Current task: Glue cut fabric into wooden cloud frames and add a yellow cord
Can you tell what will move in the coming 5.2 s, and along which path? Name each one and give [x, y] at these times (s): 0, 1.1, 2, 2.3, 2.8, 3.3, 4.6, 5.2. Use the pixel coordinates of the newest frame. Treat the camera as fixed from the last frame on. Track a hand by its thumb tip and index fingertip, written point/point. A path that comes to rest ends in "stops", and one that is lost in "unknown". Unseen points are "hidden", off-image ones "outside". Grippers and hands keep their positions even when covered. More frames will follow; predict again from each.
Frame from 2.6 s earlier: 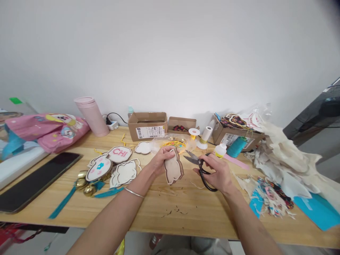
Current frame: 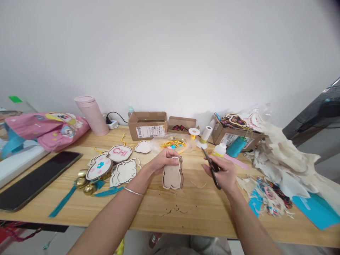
black-handled scissors: [211, 165] [238, 173] stops
cloud-shaped wooden frame with cream fabric: [173, 173] [181, 163] [186, 160] [191, 156] [188, 160] [187, 160] [187, 161] [189, 159]
left hand: [180, 163]/[180, 162] [182, 151]/[183, 150] [175, 146]/[175, 143] [173, 145]/[173, 141] [170, 144]/[169, 140] [174, 145]/[170, 137] [172, 145]/[170, 137] [176, 145]/[172, 142]
right hand: [203, 164]/[202, 162] [235, 172]/[234, 168] [191, 152]/[188, 152] [198, 149]/[193, 149] [195, 150]/[190, 151] [195, 151]/[190, 152] [194, 150]/[190, 153] [197, 149]/[194, 151]

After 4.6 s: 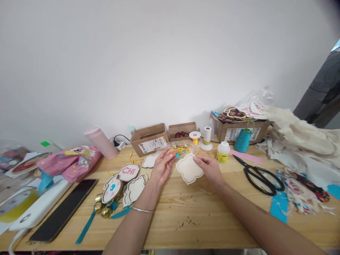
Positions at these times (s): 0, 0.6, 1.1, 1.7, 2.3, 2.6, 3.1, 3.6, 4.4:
left hand: [173, 155]/[170, 147] [176, 154]/[172, 152] [168, 148]/[168, 161] [175, 155]/[171, 154] [178, 156]/[177, 151] [179, 157]/[176, 152] [175, 155]/[171, 155] [177, 157]/[176, 153] [170, 150]/[172, 155]
right hand: [194, 157]/[191, 159] [196, 155]/[194, 157] [195, 157]/[194, 159] [199, 152]/[196, 155] stops

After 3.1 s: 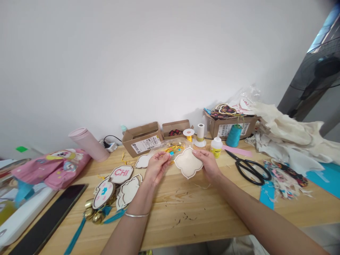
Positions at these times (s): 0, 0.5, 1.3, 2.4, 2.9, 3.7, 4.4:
cloud-shaped wooden frame with cream fabric: [188, 163] [188, 163] [189, 162] [189, 162] [189, 162] [189, 162] [194, 159]
left hand: [170, 154]/[165, 154] [172, 155]/[170, 152] [164, 149]/[166, 154] [170, 154]/[170, 143] [170, 152]/[167, 139] stops
right hand: [192, 151]/[190, 153] [192, 151]/[191, 153] [192, 150]/[191, 153] [193, 150]/[191, 152] [192, 151]/[191, 153] [192, 151]/[191, 154] [197, 148]/[199, 151]

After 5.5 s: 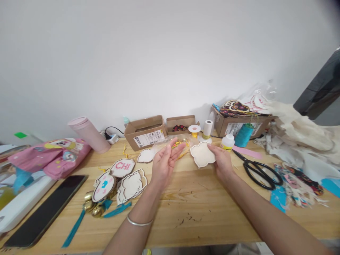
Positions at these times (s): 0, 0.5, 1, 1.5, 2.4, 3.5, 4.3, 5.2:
cloud-shaped wooden frame with cream fabric: [202, 154] [201, 156] [201, 156] [200, 157] [200, 157] [200, 157] [200, 157] [197, 173]
left hand: [170, 144]/[177, 139] [177, 148]/[176, 141] [178, 150]/[176, 141] [182, 152]/[177, 141] [183, 152]/[175, 138] [182, 152]/[175, 137] [175, 149]/[170, 137] [175, 146]/[189, 145]
right hand: [207, 145]/[207, 147] [205, 145]/[205, 147] [205, 144]/[205, 146] [203, 146]/[202, 146] [204, 146]/[203, 146] [204, 146]/[203, 146] [204, 145]/[203, 146] [193, 158]/[189, 158]

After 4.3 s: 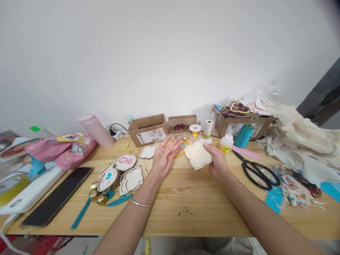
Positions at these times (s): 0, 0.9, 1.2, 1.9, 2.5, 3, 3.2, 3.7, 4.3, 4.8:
cloud-shaped wooden frame with cream fabric: [198, 154] [194, 169] stops
left hand: [174, 146]/[171, 135] [174, 143]/[189, 143] [172, 142]/[189, 144] [172, 142]/[188, 144] [175, 146]/[190, 147] [171, 143]/[189, 144] [172, 144]/[190, 145] [172, 142]/[192, 146] [171, 142]/[191, 145] [161, 140]/[188, 145]
right hand: [202, 144]/[202, 145] [191, 155]/[187, 155] [188, 161]/[187, 155] [190, 158]/[187, 154] [187, 162]/[190, 159] [189, 158]/[188, 154] [188, 160]/[188, 156] [190, 160]/[189, 156] [190, 159]/[187, 156] [192, 156]/[186, 152]

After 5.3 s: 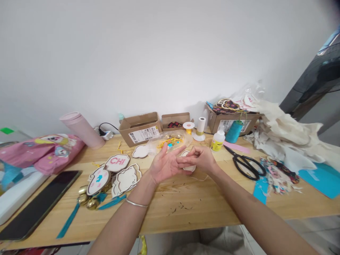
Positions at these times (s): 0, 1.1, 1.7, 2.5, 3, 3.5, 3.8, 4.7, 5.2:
left hand: [166, 141]/[189, 146] [161, 139]/[185, 144] [164, 139]/[186, 144] [168, 140]/[189, 145] [158, 139]/[156, 151] [176, 150]/[177, 149] [177, 146]/[184, 150] [176, 144]/[185, 136] [179, 150]/[178, 135]
right hand: [182, 158]/[187, 158] [185, 159]/[182, 158] [184, 159]/[182, 158] [185, 149]/[187, 158] unknown

